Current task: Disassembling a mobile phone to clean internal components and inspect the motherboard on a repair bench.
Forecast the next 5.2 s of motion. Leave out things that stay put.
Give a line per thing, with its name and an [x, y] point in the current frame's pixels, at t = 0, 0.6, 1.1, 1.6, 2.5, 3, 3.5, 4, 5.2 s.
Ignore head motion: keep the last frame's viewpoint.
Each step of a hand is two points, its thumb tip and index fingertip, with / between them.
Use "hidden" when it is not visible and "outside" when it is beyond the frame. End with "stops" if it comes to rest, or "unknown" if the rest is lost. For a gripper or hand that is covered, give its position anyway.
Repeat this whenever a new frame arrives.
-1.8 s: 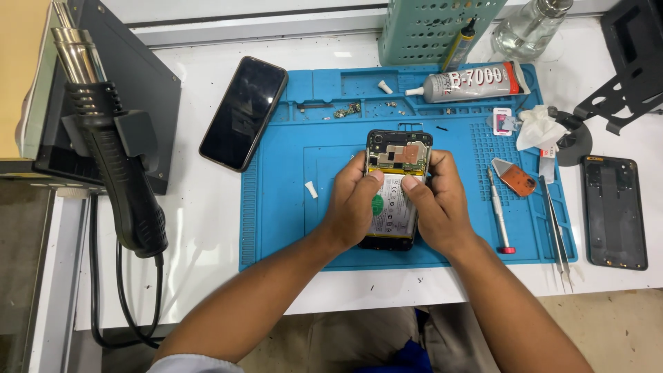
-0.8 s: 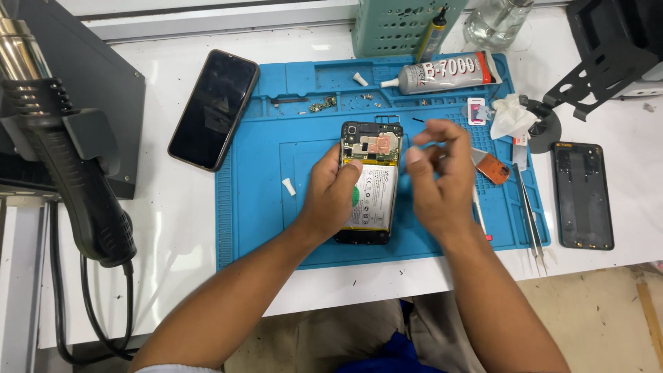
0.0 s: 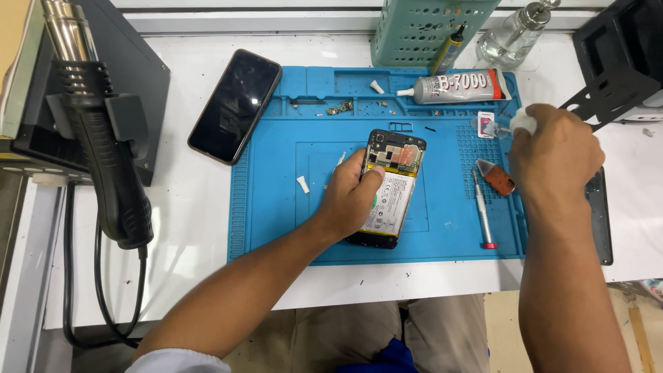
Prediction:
crumpled white tissue: [523, 123] [412, 142] [379, 154] [375, 150] [384, 152] [428, 128] [416, 145] [408, 151] [430, 133]
left hand: [383, 169]/[394, 167] [381, 170]/[390, 175] [377, 164]/[387, 168] [375, 164]/[384, 167] [375, 166]/[388, 166] [375, 165]/[390, 160] [391, 156]/[397, 160] [393, 165]/[394, 163] [389, 174]/[389, 158]
right hand: [526, 134]/[530, 111] [422, 139]/[419, 136] [380, 153]/[381, 145] [379, 148]/[382, 143] [390, 156]/[381, 151] [423, 135]/[424, 125] [416, 148]/[414, 142] [405, 156]/[406, 150] [433, 140]/[429, 132]

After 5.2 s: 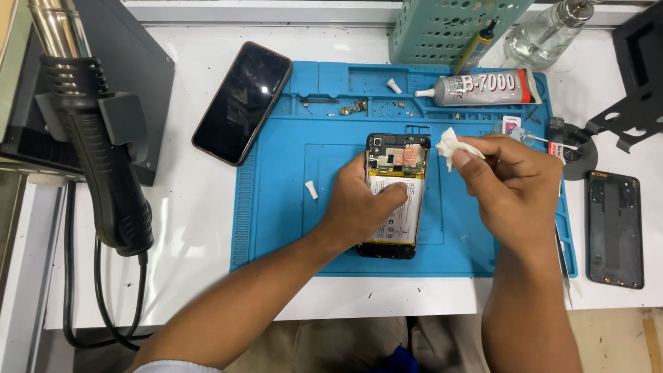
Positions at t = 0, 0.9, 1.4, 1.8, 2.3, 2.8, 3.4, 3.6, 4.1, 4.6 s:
crumpled white tissue: [454, 147] [440, 156] [406, 174] [405, 176] [454, 144] [446, 154] [410, 176] [410, 173] [406, 175] [422, 155]
left hand: [404, 187]/[404, 167] [402, 195]/[403, 178] [406, 188]/[404, 175] [405, 192]/[405, 181] [406, 198]/[404, 183] [407, 193]/[405, 178] [410, 190]/[411, 173] [406, 189]/[411, 172] [402, 185]/[403, 167] [402, 187]/[404, 168]
right hand: [456, 153]/[451, 143] [447, 163]/[438, 159] [419, 176]/[411, 174] [420, 180]/[412, 177] [457, 149]/[451, 151] [449, 157]/[460, 158] [421, 188]/[407, 175] [432, 185]/[405, 172] [420, 179]/[398, 169] [435, 160]/[433, 148]

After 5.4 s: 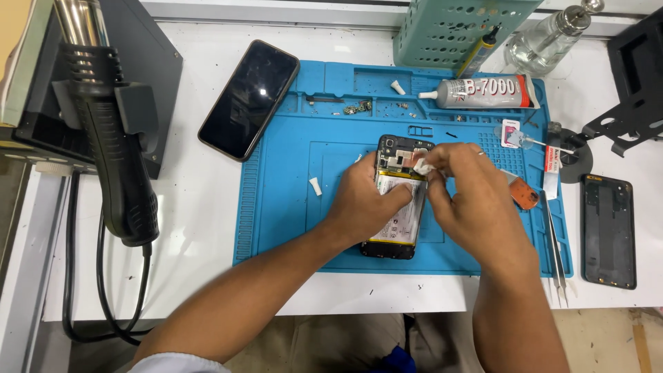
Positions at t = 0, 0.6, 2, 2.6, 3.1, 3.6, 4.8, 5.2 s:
opened phone with exposed battery and motherboard: [397, 197] [400, 199] [402, 205] [412, 212] [413, 214] [416, 216] [418, 222] [419, 223]
crumpled white tissue: [423, 167] [418, 172] [522, 171] stops
left hand: [407, 187]/[409, 171] [411, 188]/[411, 170] [415, 186]/[418, 179] [410, 200]/[432, 167] [416, 188]/[432, 192] [417, 190]/[434, 176] [420, 192]/[438, 186] [421, 194]/[439, 186]
right hand: [437, 176]/[432, 162] [433, 176]/[433, 167] [429, 216]/[448, 179] [437, 214]/[451, 189] [439, 214]/[448, 193] [443, 213]/[452, 194] [450, 211]/[451, 209] [451, 215]/[452, 213]

